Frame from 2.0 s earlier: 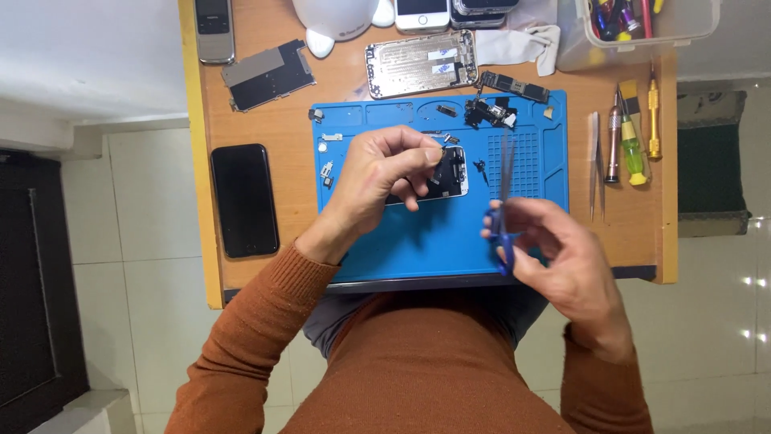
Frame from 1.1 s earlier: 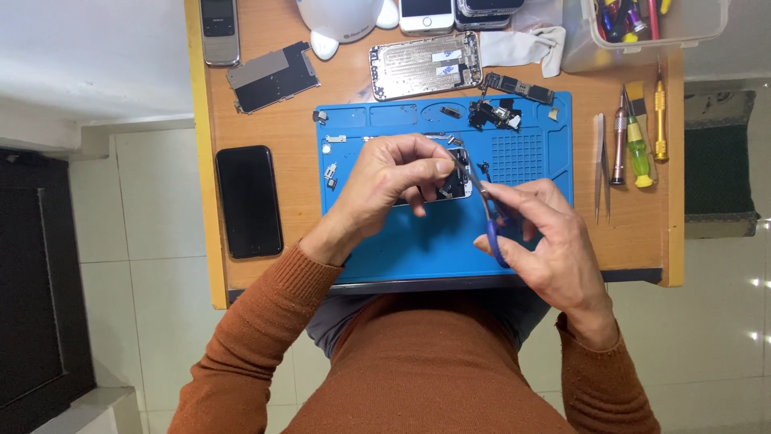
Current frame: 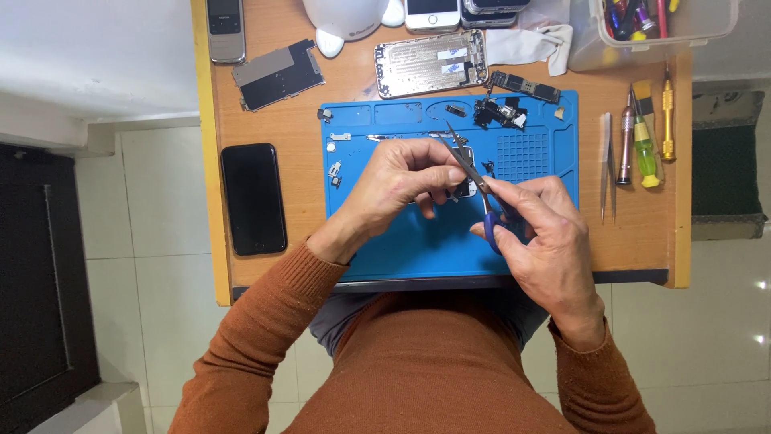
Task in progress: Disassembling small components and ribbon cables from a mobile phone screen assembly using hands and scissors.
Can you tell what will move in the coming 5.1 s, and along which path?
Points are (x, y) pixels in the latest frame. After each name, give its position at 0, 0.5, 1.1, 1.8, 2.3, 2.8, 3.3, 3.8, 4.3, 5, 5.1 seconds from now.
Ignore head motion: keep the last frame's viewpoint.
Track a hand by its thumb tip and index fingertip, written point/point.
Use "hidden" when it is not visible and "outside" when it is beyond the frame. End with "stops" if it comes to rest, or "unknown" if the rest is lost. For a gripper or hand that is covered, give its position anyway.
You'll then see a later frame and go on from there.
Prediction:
blue-handled scissors: (484, 189) (498, 186) (498, 186) (493, 182) (492, 180) (491, 180) (502, 188) (504, 187) (504, 186) (490, 181) (496, 178)
right hand: (480, 223)/(489, 180) (506, 219)/(528, 192) (506, 181)/(499, 162) (497, 173)/(491, 167) (502, 174)/(497, 173) (498, 170)/(499, 172) (583, 113)/(582, 112) (584, 112)/(580, 115) (564, 116)/(560, 120) (478, 194)/(482, 155) (480, 182)/(478, 155)

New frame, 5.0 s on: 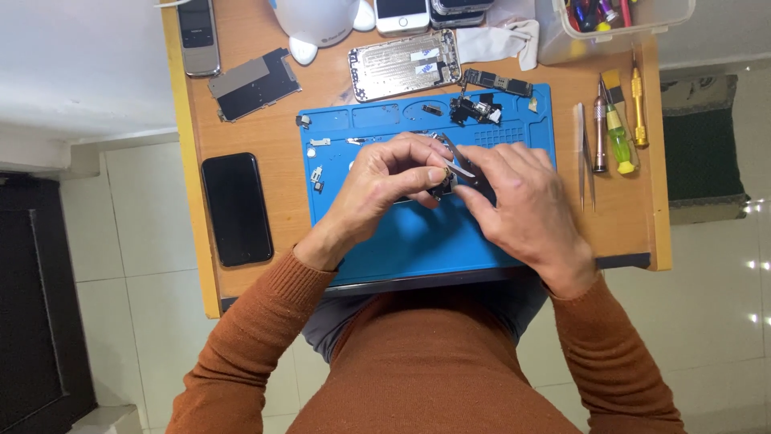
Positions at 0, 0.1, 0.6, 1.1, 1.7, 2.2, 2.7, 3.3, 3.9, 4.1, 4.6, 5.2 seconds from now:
blue-handled scissors: (471, 178) (476, 175) (532, 176) hidden hidden hidden hidden hidden hidden hidden hidden (512, 154)
small black ribbon cable assembly: (436, 170) (435, 170) (426, 168) (401, 160) (370, 95) (350, 88) (366, 96) (366, 102) (366, 103) (365, 102) (369, 106) (365, 99)
left hand: (444, 174)/(446, 169) (444, 172)/(446, 165) (423, 151)/(436, 143) (402, 139)/(403, 131) (357, 98)/(368, 76) (353, 95)/(358, 93) (362, 96)/(362, 89) (360, 104)/(365, 103) (360, 107)/(363, 103) (362, 107)/(363, 101) (365, 110)/(367, 106) (355, 105)/(359, 99)
right hand: (460, 191)/(461, 153) (461, 180)/(457, 153) (522, 175)/(539, 127) (437, 154)/(431, 121) (378, 91)/(382, 95) (369, 85)/(365, 87) (369, 91)/(373, 95) (370, 101)/(369, 101) (371, 103)/(370, 103) (372, 104)/(371, 103) (377, 107)/(374, 106) (372, 100)/(373, 98)

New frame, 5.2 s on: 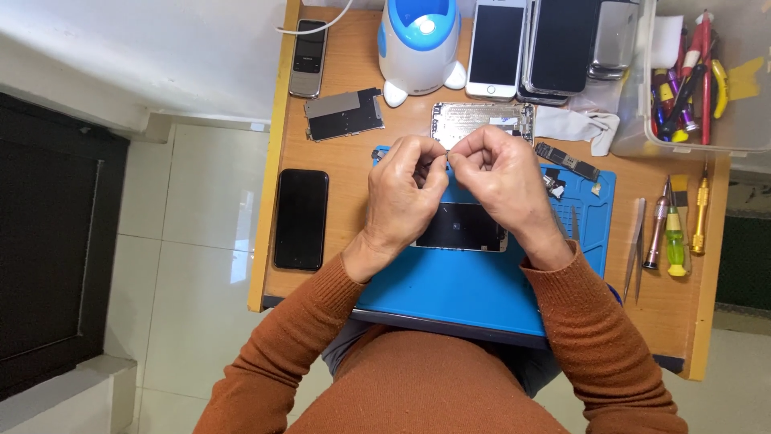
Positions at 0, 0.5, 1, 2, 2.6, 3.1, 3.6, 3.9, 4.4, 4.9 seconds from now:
right hand: (452, 157)/(453, 155) (455, 156)/(455, 155) (455, 157)/(453, 154) (453, 156)/(454, 156) (452, 158)/(454, 159) (456, 158)/(453, 158) (456, 159)/(454, 157) (457, 157)/(455, 158) (460, 159)/(458, 159) (505, 149)/(502, 142)

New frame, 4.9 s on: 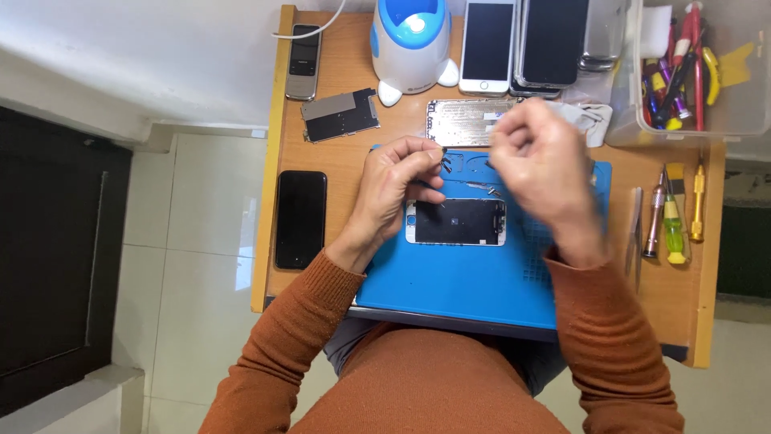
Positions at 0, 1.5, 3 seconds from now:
small black ribbon cable assembly: (445, 162) (493, 210) (568, 210)
left hand: (441, 153)/(442, 152) (474, 218)/(482, 230) (409, 270)/(407, 263)
right hand: (500, 142)/(497, 135) (510, 206)/(487, 181) (575, 212)/(576, 207)

